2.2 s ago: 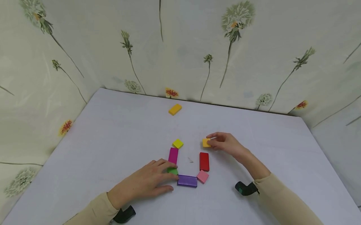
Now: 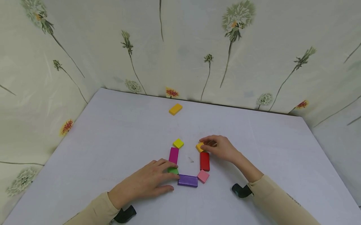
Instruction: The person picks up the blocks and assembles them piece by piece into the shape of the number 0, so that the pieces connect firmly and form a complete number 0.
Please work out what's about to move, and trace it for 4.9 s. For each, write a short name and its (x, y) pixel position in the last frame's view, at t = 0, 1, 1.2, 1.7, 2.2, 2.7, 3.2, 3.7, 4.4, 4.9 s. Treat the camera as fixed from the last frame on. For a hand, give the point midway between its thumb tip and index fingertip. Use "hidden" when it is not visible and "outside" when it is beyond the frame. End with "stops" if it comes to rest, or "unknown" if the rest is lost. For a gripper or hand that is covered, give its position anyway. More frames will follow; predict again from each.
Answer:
left hand: (184, 182) (184, 182) (184, 182) (184, 179) (180, 150) (180, 129) (180, 119) (181, 112) (181, 111) (184, 111)
right hand: (207, 144) (203, 183) (201, 188) stops

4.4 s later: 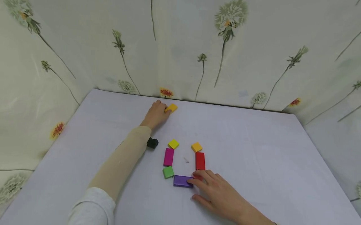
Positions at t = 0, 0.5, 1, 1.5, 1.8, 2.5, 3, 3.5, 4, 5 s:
orange-yellow rectangular block: (171, 109) (173, 111) (174, 112) (178, 114) (180, 116) (183, 127) (185, 133) (185, 135) (186, 136) (186, 140)
left hand: (176, 111) (179, 111) (180, 111) (183, 113) (185, 116) (188, 125) (189, 131) (190, 133) (190, 134) (190, 137)

